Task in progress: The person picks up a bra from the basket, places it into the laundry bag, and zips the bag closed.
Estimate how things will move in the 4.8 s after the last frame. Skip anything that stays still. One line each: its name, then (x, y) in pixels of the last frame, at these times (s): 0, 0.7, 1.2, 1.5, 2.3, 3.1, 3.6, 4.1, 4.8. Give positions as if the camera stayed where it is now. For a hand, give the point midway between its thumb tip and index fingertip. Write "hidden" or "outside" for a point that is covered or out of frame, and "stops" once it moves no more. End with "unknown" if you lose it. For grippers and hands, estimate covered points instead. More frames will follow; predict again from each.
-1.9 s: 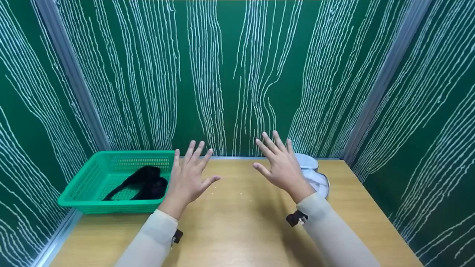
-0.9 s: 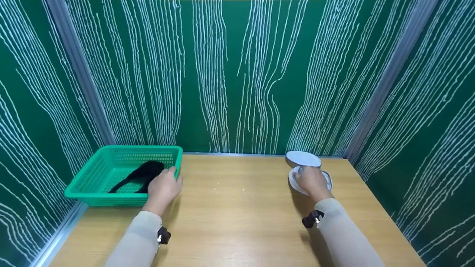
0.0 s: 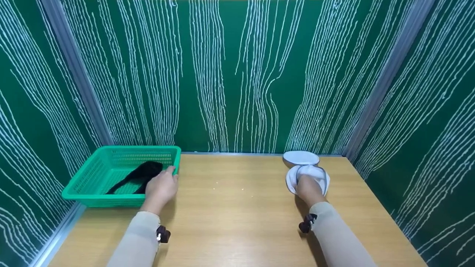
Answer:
black bra: (145, 174) (145, 174) (145, 174) (145, 174) (145, 174) (145, 174) (154, 172) (157, 175) (157, 179)
white round mesh laundry bag: (307, 174) (292, 176) (280, 178) (271, 179) (254, 183) (243, 185) (240, 187) stops
left hand: (186, 168) (185, 169) (185, 168) (185, 169) (185, 169) (175, 164) (170, 174) (165, 175) (164, 180)
right hand: (305, 185) (291, 188) (277, 190) (270, 191) (254, 197) (242, 202) (238, 198) (254, 176) (272, 178)

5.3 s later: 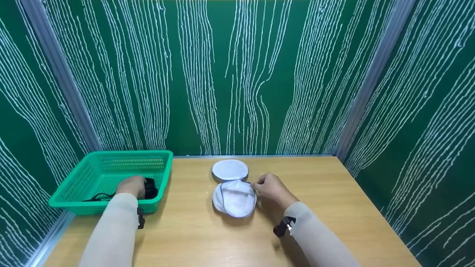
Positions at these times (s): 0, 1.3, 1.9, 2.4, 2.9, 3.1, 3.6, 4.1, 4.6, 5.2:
black bra: hidden (156, 146) (202, 129) (236, 157) (239, 189) (237, 190) (234, 192) (230, 195) (226, 194) (226, 194)
right hand: (263, 187) (260, 185) (259, 185) (258, 185) (260, 185) (261, 184) (260, 170) (258, 176) stops

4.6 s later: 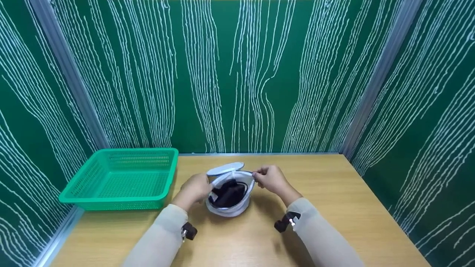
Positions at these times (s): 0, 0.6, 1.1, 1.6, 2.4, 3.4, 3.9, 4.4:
left hand: (221, 184) (220, 175) (219, 173) (223, 170) (224, 170) (219, 171) (214, 173) (215, 174)
right hand: (263, 175) (264, 174) (259, 163) (258, 162) (257, 165) (261, 155) (257, 166) (256, 174)

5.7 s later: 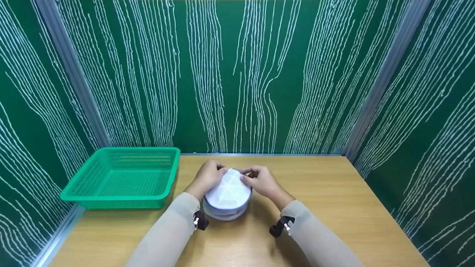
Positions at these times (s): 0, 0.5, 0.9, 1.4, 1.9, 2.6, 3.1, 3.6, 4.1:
right hand: (250, 174) (250, 169) (244, 170) (245, 169) (249, 167) (256, 166) stops

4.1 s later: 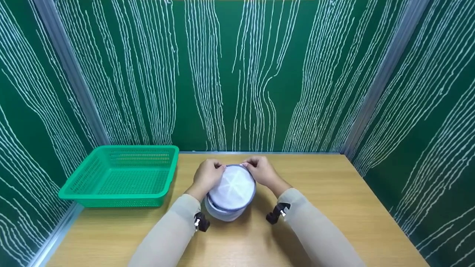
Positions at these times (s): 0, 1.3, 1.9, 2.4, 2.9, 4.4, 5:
left hand: (235, 165) (240, 163) (243, 165) (240, 165) (233, 165) (245, 165) (246, 167)

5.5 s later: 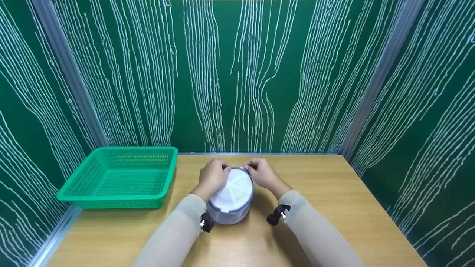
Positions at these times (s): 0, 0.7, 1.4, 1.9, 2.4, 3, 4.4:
left hand: (239, 167) (227, 170) (240, 165) (235, 167) (229, 169) (231, 168) (237, 169)

